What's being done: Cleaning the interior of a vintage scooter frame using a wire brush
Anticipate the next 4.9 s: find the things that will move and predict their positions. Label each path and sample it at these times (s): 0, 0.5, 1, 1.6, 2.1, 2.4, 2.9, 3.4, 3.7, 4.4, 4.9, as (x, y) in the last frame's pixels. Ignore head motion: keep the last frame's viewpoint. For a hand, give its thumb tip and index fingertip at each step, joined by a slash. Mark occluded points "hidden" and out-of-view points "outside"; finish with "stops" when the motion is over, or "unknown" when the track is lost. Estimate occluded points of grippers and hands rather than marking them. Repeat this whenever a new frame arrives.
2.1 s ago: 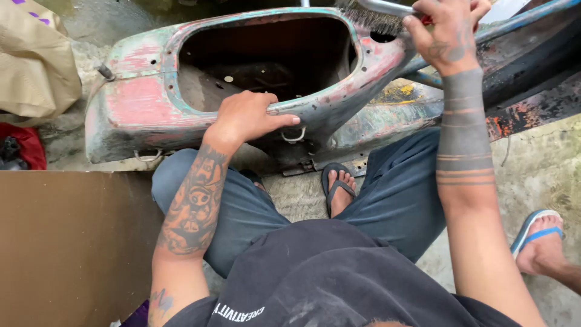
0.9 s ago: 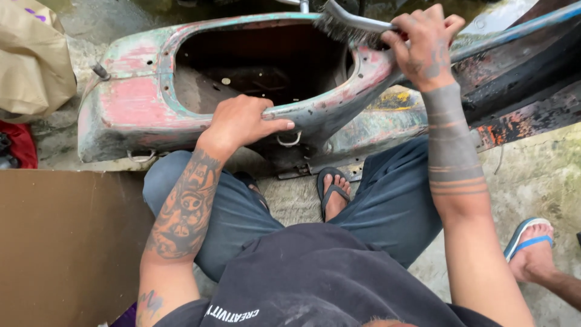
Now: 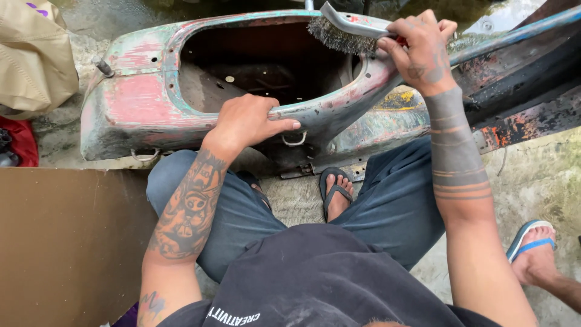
wire brush with grey and red handle: (363, 32) (366, 26) (368, 24) (374, 19) (369, 26) (361, 33) (359, 32) (359, 31) (367, 26) (365, 32) (367, 26)
right hand: (378, 42)/(387, 39) (380, 36)/(388, 36) (382, 34)/(390, 34) (385, 30)/(397, 32) (382, 34)/(395, 39) (375, 41)/(384, 40) (374, 41)/(383, 41) (373, 39)/(385, 42) (381, 34)/(393, 37) (381, 39)/(389, 39) (381, 33)/(393, 36)

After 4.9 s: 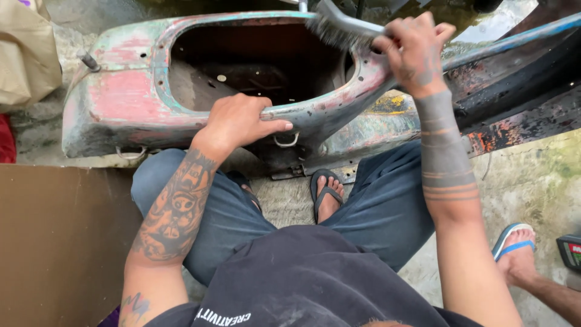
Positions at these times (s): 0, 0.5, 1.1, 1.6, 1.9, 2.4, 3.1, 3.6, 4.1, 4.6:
wire brush with grey and red handle: (360, 30) (400, 4) (354, 0) (364, 5) (363, 2) (357, 4) (364, 4) (362, 1) (363, 5) outside
left hand: (290, 125)/(259, 122) (290, 124)/(259, 122) (288, 125)/(260, 120) (288, 124)/(259, 120) (287, 124)/(259, 120) (286, 125)/(259, 120) (286, 124)/(258, 119) (286, 124)/(256, 119) (284, 123)/(265, 111) (285, 124)/(264, 114)
right hand: (374, 38)/(386, 42) (399, 10)/(409, 14) (360, 9)/(371, 9) (369, 16)/(381, 22) (367, 10)/(377, 14) (363, 8)/(373, 7) (368, 11)/(377, 14) (367, 9)/(376, 10) (368, 11)/(377, 10) (362, 8)/(371, 10)

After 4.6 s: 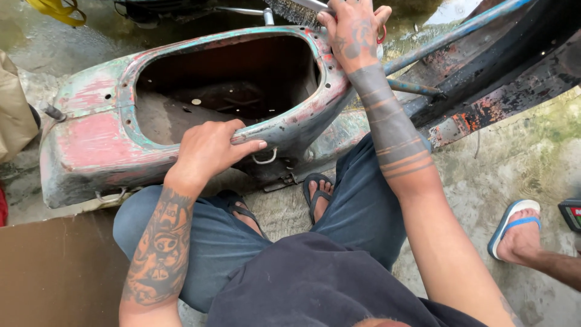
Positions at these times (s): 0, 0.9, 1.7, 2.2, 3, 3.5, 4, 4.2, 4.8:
wire brush with grey and red handle: (313, 7) (315, 5) (319, 10) (331, 17) (324, 14) (316, 6) (326, 16) (324, 12) (312, 15)
right hand: (321, 17)/(330, 18) (323, 14)/(337, 19) (324, 14)/(333, 15) (334, 20)/(345, 19) (330, 19)/(338, 18) (320, 13)/(331, 14) (330, 20)/(342, 22) (328, 17)/(338, 16) (320, 12)/(333, 13)

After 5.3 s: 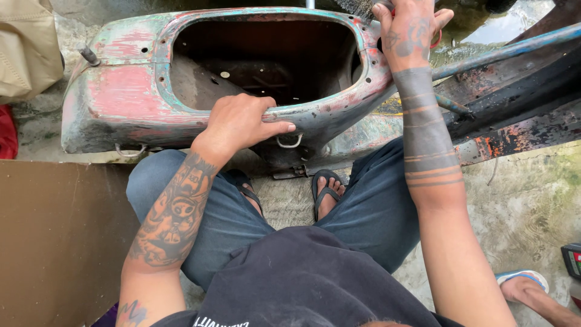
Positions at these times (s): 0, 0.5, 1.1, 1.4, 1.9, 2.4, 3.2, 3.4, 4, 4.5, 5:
wire brush with grey and red handle: (370, 5) (374, 7) (362, 7) (362, 9) (373, 10) (365, 11) (368, 17) (378, 6) (369, 1) outside outside
right hand: (376, 9)/(388, 8) (380, 12)/(389, 11) (373, 4)/(386, 11) (374, 5)/(388, 12) (381, 11)/(392, 11) (375, 4)/(388, 13) (378, 28)/(389, 24) (387, 16)/(401, 19) (377, 11)/(390, 14) (392, 7)/(402, 14) (381, 11)/(391, 10)

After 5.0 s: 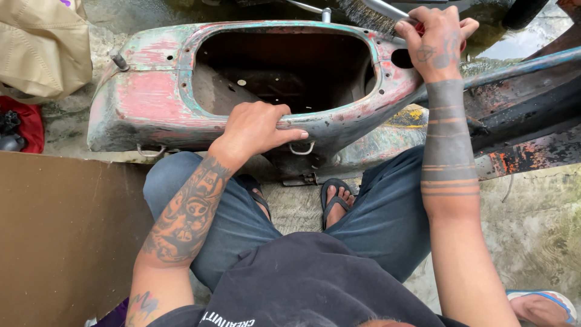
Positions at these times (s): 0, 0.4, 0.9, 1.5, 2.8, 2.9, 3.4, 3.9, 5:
left hand: (305, 134)/(277, 126) (305, 134)/(277, 126) (305, 134)/(277, 125) (304, 133)/(276, 125) (305, 132)/(278, 121) (301, 134)/(279, 121) outside outside (342, 323)/(383, 320)

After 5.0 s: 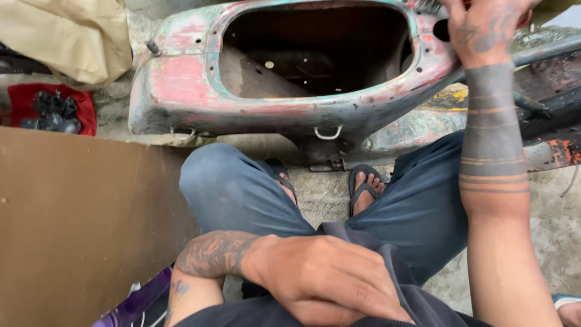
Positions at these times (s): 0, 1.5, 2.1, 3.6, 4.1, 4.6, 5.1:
left hand: (359, 317)/(404, 318) (304, 127)/(281, 111) stops

